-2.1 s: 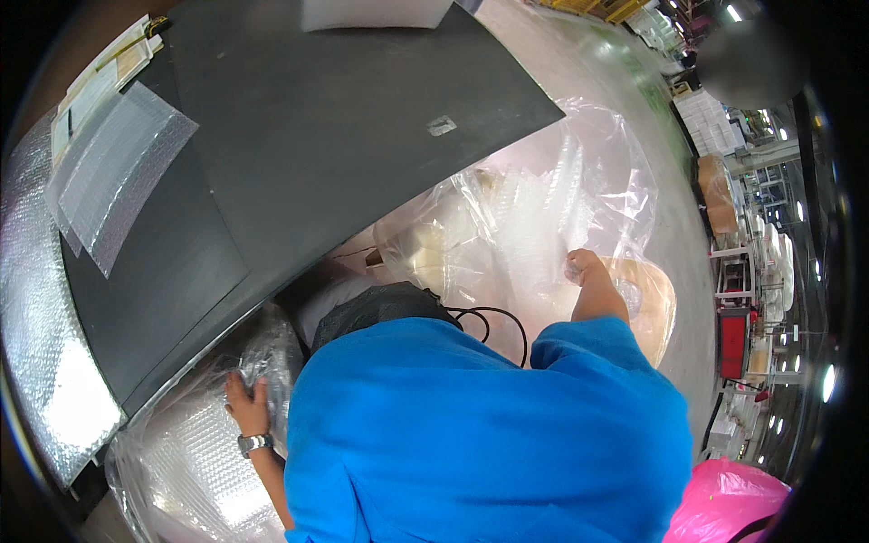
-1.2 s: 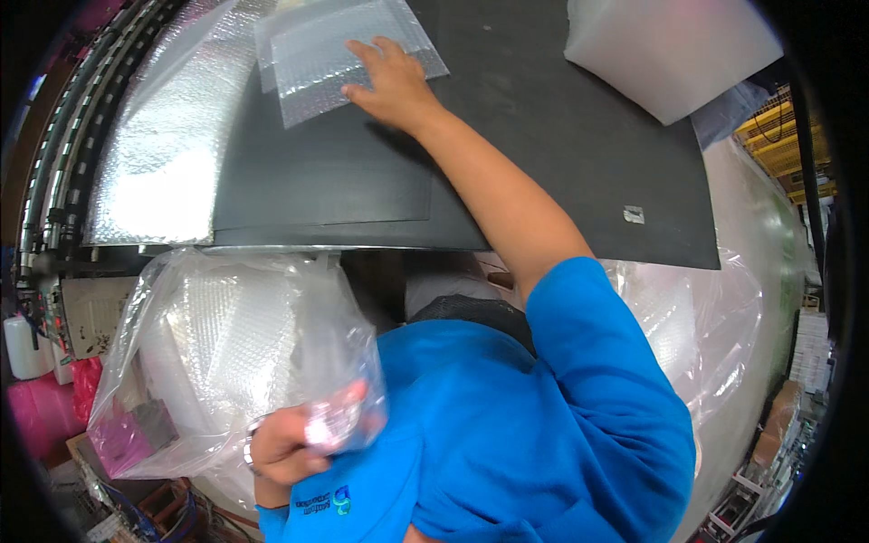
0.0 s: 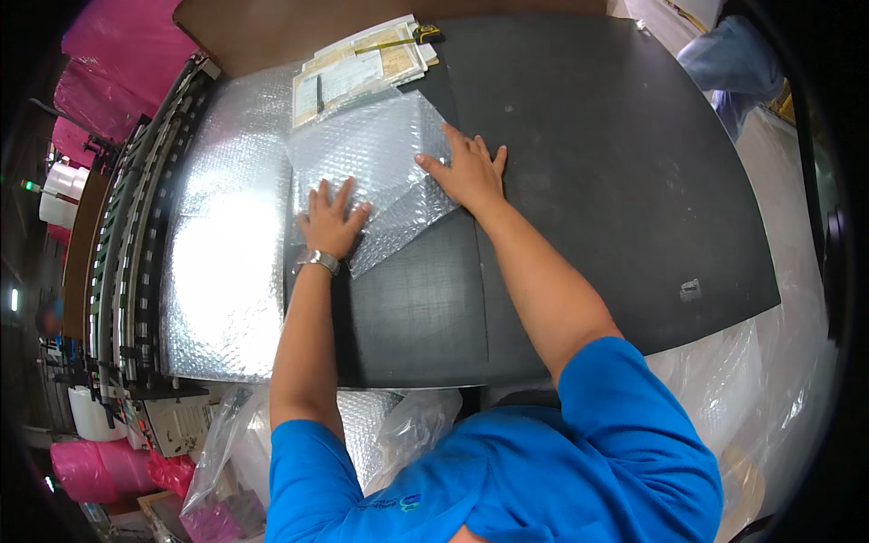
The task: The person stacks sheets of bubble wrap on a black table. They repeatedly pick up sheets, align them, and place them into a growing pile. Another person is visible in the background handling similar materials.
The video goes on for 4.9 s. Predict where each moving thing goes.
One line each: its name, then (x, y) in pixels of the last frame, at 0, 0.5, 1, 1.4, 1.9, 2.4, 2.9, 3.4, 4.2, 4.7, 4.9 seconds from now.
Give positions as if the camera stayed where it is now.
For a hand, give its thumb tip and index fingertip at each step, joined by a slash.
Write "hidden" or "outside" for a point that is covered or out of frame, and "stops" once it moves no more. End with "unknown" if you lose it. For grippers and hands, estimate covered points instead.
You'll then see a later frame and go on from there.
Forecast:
stack of bubble wrap sheets: (373, 176) (383, 205) (378, 203) (396, 193) (387, 258) (336, 209) (410, 254) (340, 250) (320, 264) (306, 235) (275, 238)
left hand: (366, 209)/(345, 181) (328, 229)/(285, 217) (332, 226)/(298, 205) (347, 212)/(315, 186) (351, 323)/(312, 300) (297, 381)/(191, 358) (332, 361)/(284, 301) (266, 438)/(234, 334) (321, 377)/(241, 343) (290, 344)/(262, 334) (270, 354)/(243, 351)
right hand: (421, 162)/(451, 128) (418, 173)/(440, 115) (419, 177)/(430, 122) (439, 151)/(467, 105) (414, 231)/(403, 164) (417, 316)/(116, 295) (429, 267)/(289, 206) (324, 217)/(122, 278) (295, 364)/(231, 364) (329, 267)/(295, 165) (428, 233)/(431, 183)

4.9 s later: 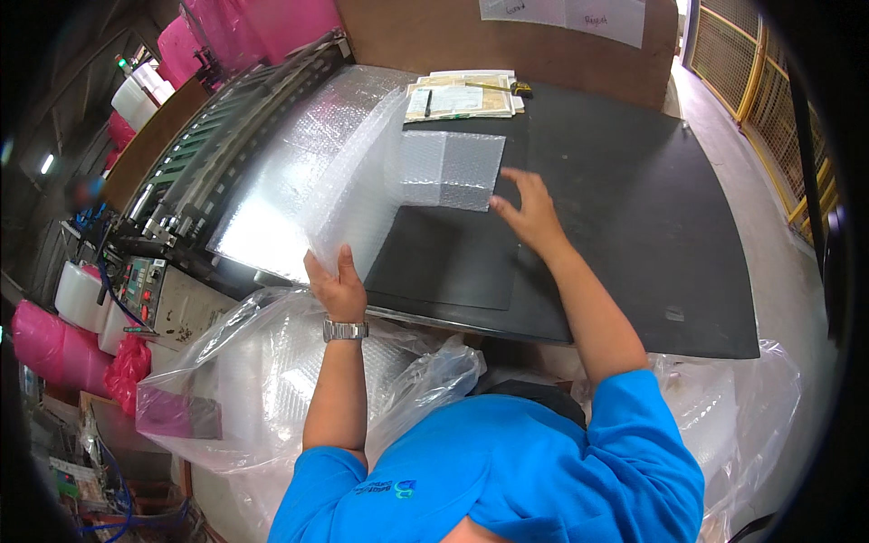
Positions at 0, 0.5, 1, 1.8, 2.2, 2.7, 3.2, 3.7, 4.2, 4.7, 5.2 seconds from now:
stack of bubble wrap sheets: (360, 190) (342, 189) (324, 203) (305, 197) (368, 208) (600, 226) (645, 287) (660, 251) (656, 249) (645, 276) (645, 276)
single bubble wrap sheet: hidden hidden hidden hidden hidden (454, 261) (384, 286) (313, 386) (308, 379) stops
stack of bubble wrap sheets: (451, 171) (451, 171) (451, 171) (451, 171) (451, 171) (451, 171) (451, 171) (451, 171) (451, 171) (385, 182) (354, 172)
left hand: (345, 245)/(318, 240) (329, 255)/(299, 248) (302, 252)/(296, 246) (280, 262)/(295, 243) (337, 267)/(357, 254) (400, 302)/(410, 284) (333, 331)/(341, 310) (262, 414)/(230, 410) (342, 389)/(320, 373) (429, 399)/(423, 382) (434, 396)/(428, 381)
right hand: (494, 202)/(504, 173) (486, 257)/(488, 238) (487, 258)/(488, 239) (488, 257)/(488, 239) (486, 251)/(469, 227) (622, 271)/(603, 259) (701, 322)/(691, 305) (695, 281)/(725, 267) (641, 266)/(655, 241) (472, 173)/(505, 156) (434, 154)/(458, 148)

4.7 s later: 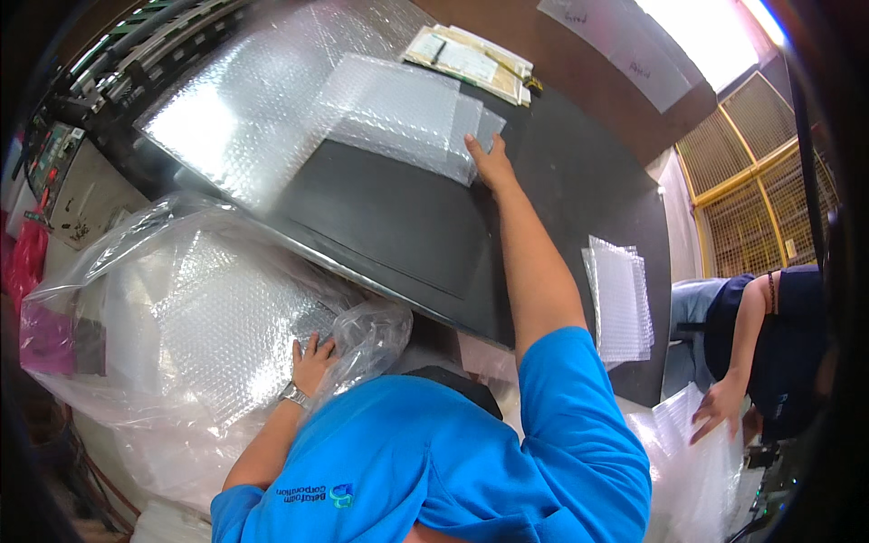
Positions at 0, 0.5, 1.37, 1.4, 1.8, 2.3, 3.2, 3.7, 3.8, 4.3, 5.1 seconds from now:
stack of bubble wrap sheets: (407, 115) (372, 89) (373, 109) (372, 109) (375, 127) (409, 199) (471, 229) (480, 188) (504, 185) (461, 184) (438, 165)
left hand: (333, 361)/(331, 341) (341, 360)/(336, 341) (317, 350)/(321, 339) (317, 350)/(320, 339) (303, 319)/(302, 304) (365, 202)/(351, 171) (388, 242)/(352, 186) (395, 256)/(337, 181) (401, 248)/(306, 162) (389, 232)/(360, 185) (382, 237)/(359, 204)
right hand: (464, 142)/(499, 139) (431, 105)/(453, 110) (437, 111)/(482, 134) (434, 112)/(482, 131) (440, 152)/(480, 128) (506, 191)/(519, 187) (506, 261)/(527, 219) (528, 248)/(547, 210) (562, 239)/(576, 210) (576, 203)/(636, 150) (477, 204)/(480, 187)

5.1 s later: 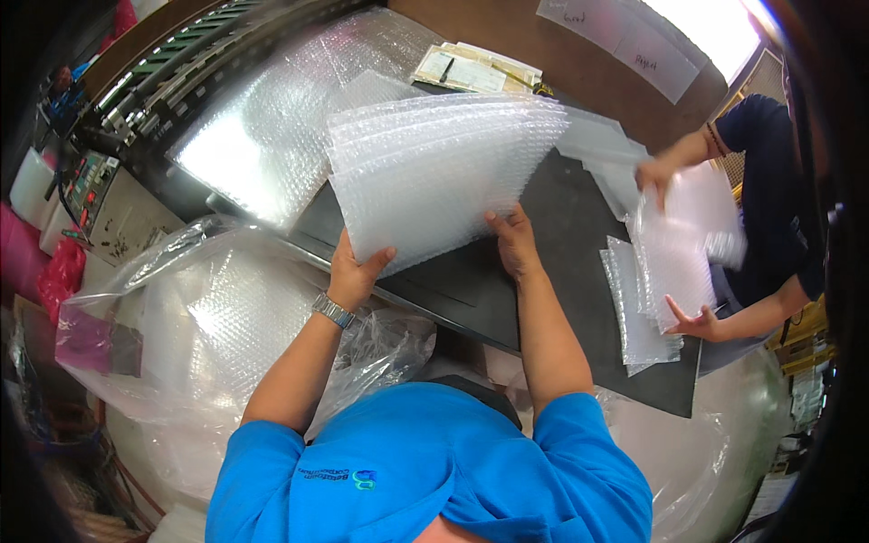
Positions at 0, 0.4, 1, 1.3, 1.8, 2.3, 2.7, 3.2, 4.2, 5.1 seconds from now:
stack of bubble wrap sheets: (434, 176) (432, 171) (427, 167) (400, 144) (301, 107) (342, 125) (383, 172) (497, 5) (231, 311) (255, 335)
few bubble wrap sheets: hidden hidden hidden hidden hidden hidden hidden (417, 174) (376, 182) (303, 122)
left hand: (395, 248)/(374, 219) (387, 224)/(375, 209) (386, 224)/(373, 208) (364, 211)/(343, 194) (286, 190)/(261, 182) (298, 212)/(277, 200) (317, 250)/(303, 235) (365, 239)/(351, 222) (379, 232)/(354, 227) (278, 176)/(302, 168)
right hand: (487, 213)/(490, 196) (491, 206)/(488, 189) (487, 205)/(484, 190) (484, 204)/(490, 187) (481, 209)/(483, 192) (489, 205)/(487, 192) (478, 186)/(470, 157) (668, 96)/(678, 78) (291, 348)/(258, 334) (442, 216)/(450, 189)

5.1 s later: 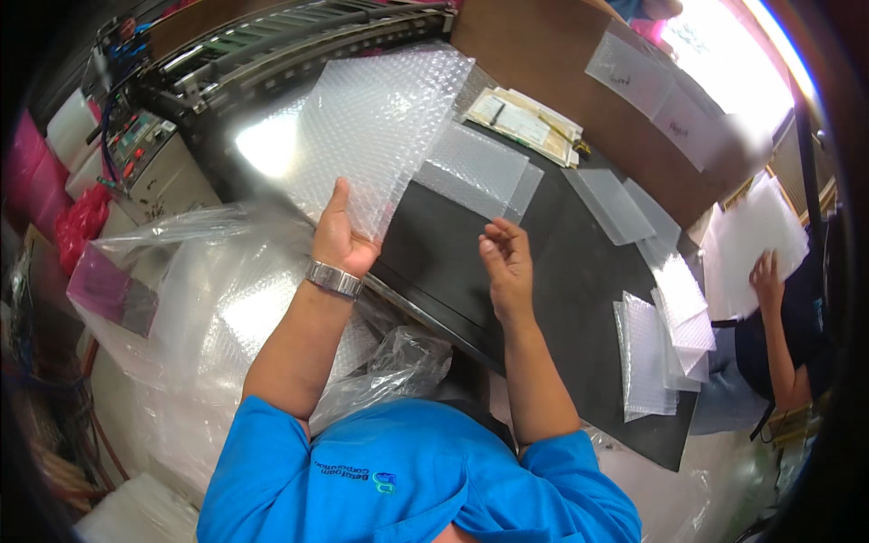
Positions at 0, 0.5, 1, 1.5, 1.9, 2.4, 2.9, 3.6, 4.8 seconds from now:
few bubble wrap sheets: (373, 136) (405, 139) (398, 148) (478, 274) (559, 427) (544, 505) (592, 488) stops
stack of bubble wrap sheets: (478, 170) (478, 170) (478, 170) (478, 170) (478, 170) (478, 170) (478, 170) (454, 160) (484, 239)
left hand: (342, 179)/(363, 178) (355, 186)/(386, 183) (349, 195)/(383, 190) (440, 347)/(439, 325) (438, 332)/(443, 310) (438, 334)/(443, 314) (430, 289)/(429, 267) (389, 173)/(373, 156) (396, 230)/(389, 226)
right hand: (481, 246)/(491, 224) (448, 286)/(451, 267) (450, 284)/(454, 265) (522, 318)/(522, 298) (605, 488)/(606, 474) (584, 537)/outside (563, 320)/(570, 295) (497, 199)/(529, 189) (531, 274)/(559, 240)

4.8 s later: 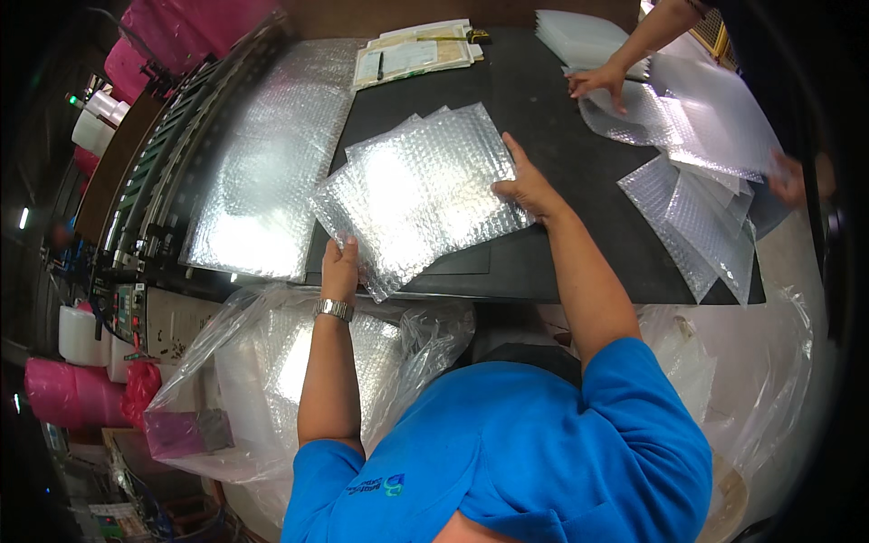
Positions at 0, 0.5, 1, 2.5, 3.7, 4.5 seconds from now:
stack of bubble wrap sheets: (421, 193) (419, 200) (409, 196) (218, 181) (215, 216) (229, 201)
left hand: (349, 236)/(346, 235) (371, 219)/(339, 207) (347, 246)/(328, 219) (250, 243)/(222, 251) (213, 275)/(229, 253) (230, 272)/(247, 247)
right hand: (494, 190)/(502, 138) (473, 190)/(491, 144) (483, 217)/(482, 152) (451, 217)/(450, 191) (452, 225)/(448, 204) (451, 225)/(448, 196)

